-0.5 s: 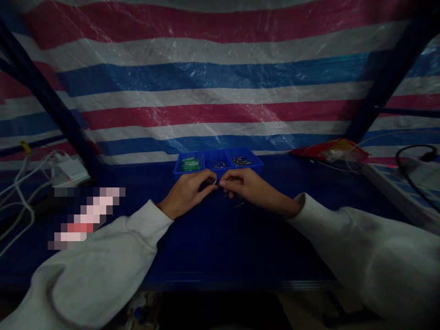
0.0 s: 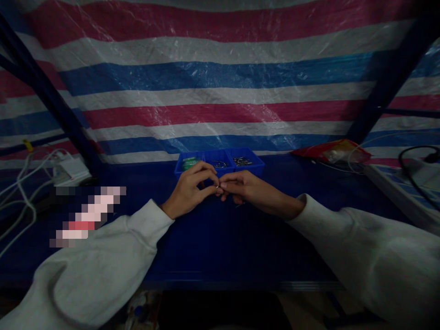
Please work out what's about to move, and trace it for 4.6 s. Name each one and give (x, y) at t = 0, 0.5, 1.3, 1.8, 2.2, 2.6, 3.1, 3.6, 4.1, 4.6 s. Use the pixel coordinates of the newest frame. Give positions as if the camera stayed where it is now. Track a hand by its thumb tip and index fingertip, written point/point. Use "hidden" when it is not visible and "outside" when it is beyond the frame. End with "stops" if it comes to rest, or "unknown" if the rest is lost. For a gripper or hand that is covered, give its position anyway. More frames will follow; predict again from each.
small metal screw: hidden (229, 194) (229, 194) (228, 194) (225, 191) (221, 188) (221, 188) (220, 186) (219, 186) (219, 182)
left hand: (222, 188)/(219, 186) (221, 193)/(220, 192) (217, 194)/(222, 187) (218, 196)/(221, 191) (221, 197)/(222, 194) (219, 192)/(220, 191) (218, 190)/(219, 187) stops
right hand: (219, 187)/(217, 192) (225, 188)/(224, 192) (235, 175)/(231, 174) (230, 193)/(229, 196) (226, 189)/(224, 193) (224, 191)/(222, 190) (221, 190)/(222, 191) (221, 190)/(223, 193) (219, 186)/(220, 189) (219, 181)/(220, 182)

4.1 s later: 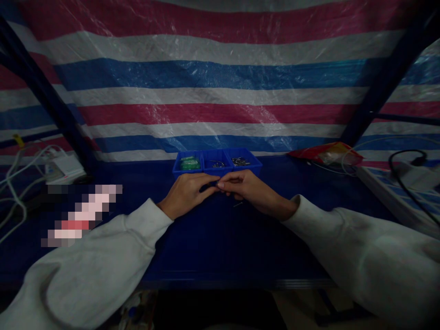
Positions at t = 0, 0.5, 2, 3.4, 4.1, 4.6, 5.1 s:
small metal screw: (238, 204) (238, 204) (238, 204) (238, 204) (238, 204) (236, 205) (230, 200)
left hand: (218, 189)/(221, 181) (217, 186)/(218, 187) (219, 186)/(210, 199) (215, 186)/(219, 181) (215, 190)/(221, 186) (213, 190)/(220, 189) (209, 192)/(218, 187)
right hand: (218, 185)/(218, 189) (218, 181)/(218, 182) (216, 192)/(215, 192) (230, 175)/(226, 178) (247, 160)/(244, 159) (240, 202)/(238, 207) (230, 194)/(220, 192)

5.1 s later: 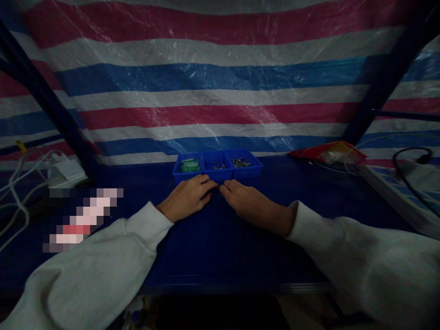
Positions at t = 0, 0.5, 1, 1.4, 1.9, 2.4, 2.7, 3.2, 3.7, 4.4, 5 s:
small metal screw: (231, 202) (224, 196) (217, 190) (220, 188) (219, 187) stops
left hand: (210, 194)/(219, 189) (211, 194)/(216, 191) (217, 192)/(218, 191) (220, 193)/(219, 190) (219, 190)/(219, 188) (216, 189)/(221, 187) (216, 187)/(221, 183) (216, 189)/(223, 179) (219, 189)/(223, 181) (219, 190)/(224, 186) (217, 189)/(221, 188)
right hand: (231, 196)/(221, 194) (228, 192)/(221, 194) (222, 188)/(218, 189) (223, 183)/(222, 187) (219, 191)/(217, 194) (223, 186)/(217, 187) stops

